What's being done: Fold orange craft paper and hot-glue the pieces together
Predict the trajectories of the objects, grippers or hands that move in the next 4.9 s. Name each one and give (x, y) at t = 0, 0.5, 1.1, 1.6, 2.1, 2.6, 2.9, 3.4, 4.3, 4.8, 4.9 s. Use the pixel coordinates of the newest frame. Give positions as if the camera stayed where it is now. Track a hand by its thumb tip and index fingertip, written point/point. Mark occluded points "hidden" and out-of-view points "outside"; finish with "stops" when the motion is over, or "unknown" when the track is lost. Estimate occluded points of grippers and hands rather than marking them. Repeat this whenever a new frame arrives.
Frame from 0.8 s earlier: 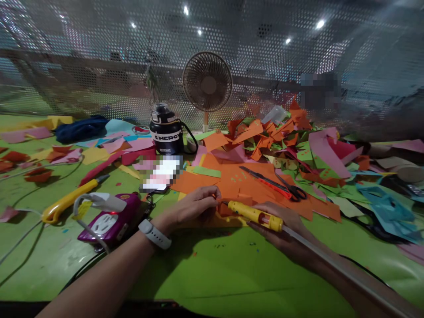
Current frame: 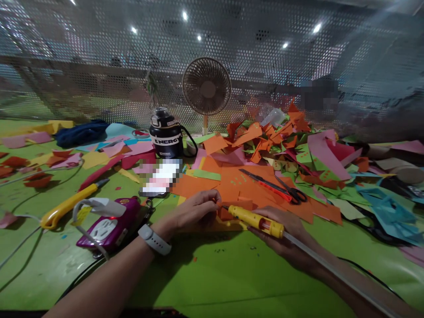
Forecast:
yellow hot glue gun: (256, 221) (256, 221) (257, 220) (257, 219) (288, 202) (320, 214) (317, 211) (311, 209) (319, 217) stops
folded orange paper piece: (225, 213) (225, 213) (225, 213) (225, 212) (230, 203) (229, 200) (229, 198) (228, 200) (228, 203) stops
left hand: (223, 207)/(219, 206) (223, 206)/(218, 208) (222, 207)/(219, 208) (222, 207)/(218, 207) (218, 210)/(215, 201) (214, 202)/(210, 192) (213, 200)/(210, 192) (213, 202)/(210, 192) (216, 203)/(214, 197) (222, 203)/(217, 202) (221, 201)/(215, 200)
right hand: (255, 231)/(250, 219) (253, 229)/(248, 218) (254, 228)/(249, 217) (254, 228)/(249, 218) (285, 215)/(280, 195) (326, 227)/(316, 211) (327, 226)/(312, 208) (301, 213)/(299, 199) (253, 268)/(239, 224) (253, 240)/(238, 208) (250, 254)/(237, 215)

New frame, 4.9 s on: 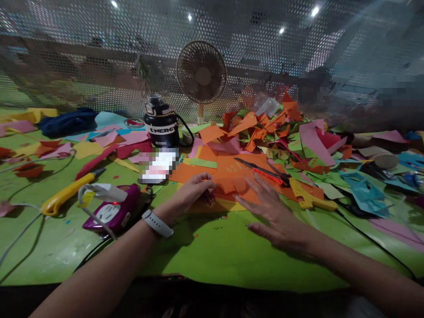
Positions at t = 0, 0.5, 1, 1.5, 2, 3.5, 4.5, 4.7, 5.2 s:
folded orange paper piece: (227, 186) (229, 189) (232, 194) (232, 195) (231, 197) (236, 206) (244, 198) stops
left hand: (218, 186)/(213, 184) (219, 186)/(214, 185) (225, 194)/(221, 190) (225, 195)/(223, 193) (226, 196)/(225, 195) (237, 200)/(226, 210) (234, 189)/(220, 168) (234, 188)/(220, 169) (233, 189)/(221, 172)
right hand: (245, 228)/(233, 197) (249, 225)/(234, 203) (254, 189)/(229, 182) (246, 199)/(226, 188) (236, 217)/(223, 192) (238, 199)/(229, 185) (242, 191)/(234, 179) stops

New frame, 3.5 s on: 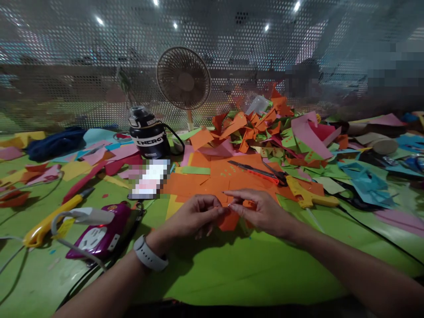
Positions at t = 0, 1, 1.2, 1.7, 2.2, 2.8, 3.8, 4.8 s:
folded orange paper piece: (230, 215) (238, 204) (238, 205) (238, 206) (240, 207) (240, 207) (243, 214) (242, 203)
left hand: (229, 209)/(220, 221) (226, 197)/(211, 174) (225, 195)/(212, 175) (225, 197)/(213, 179) (228, 200)/(215, 178) (228, 199)/(216, 180) (229, 202)/(220, 187) (225, 198)/(222, 195)
right hand: (231, 207)/(221, 193) (235, 197)/(227, 185) (234, 200)/(225, 186) (235, 199)/(226, 185) (235, 200)/(227, 184) (234, 199)/(228, 188) (233, 201)/(226, 188) (321, 201)/(307, 180)

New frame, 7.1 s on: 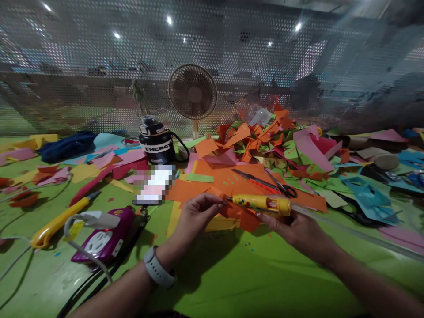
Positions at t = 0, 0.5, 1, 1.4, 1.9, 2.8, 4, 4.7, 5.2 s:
yellow hot glue gun: (261, 204) (261, 205) (261, 205) (261, 206) (258, 216) (262, 198) (263, 186) stops
right hand: (259, 215)/(256, 206) (259, 217)/(255, 207) (259, 217)/(255, 207) (259, 218)/(256, 206) (263, 225)/(253, 209) (274, 215)/(274, 204) (270, 218)/(261, 191) (274, 213)/(262, 192) (268, 212)/(258, 193)

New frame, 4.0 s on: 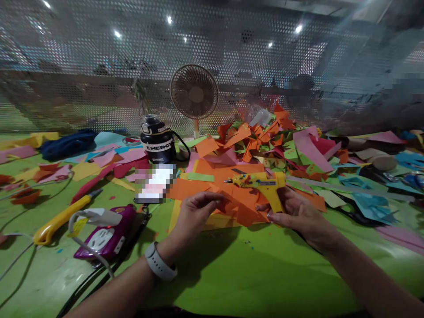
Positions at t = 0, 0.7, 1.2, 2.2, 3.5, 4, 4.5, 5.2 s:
yellow hot glue gun: (264, 185) (263, 185) (261, 186) (262, 185) (265, 194) (261, 200) (258, 202) (257, 211)
right hand: (270, 215)/(261, 189) (274, 211)/(262, 191) (268, 210)/(258, 191) (272, 208)/(265, 188) (258, 206)/(263, 218) (254, 212)/(254, 213) (252, 215)/(247, 211) (255, 220)/(257, 221)

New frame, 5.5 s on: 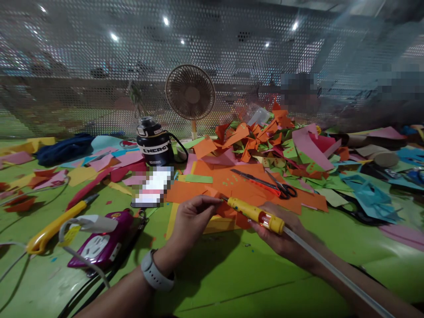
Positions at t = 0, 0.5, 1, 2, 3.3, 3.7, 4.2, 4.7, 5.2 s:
left hand: (220, 206)/(221, 203) (220, 206)/(221, 203) (220, 206)/(221, 204) (219, 206)/(221, 203) (222, 203)/(212, 199) (222, 203)/(212, 203) stops

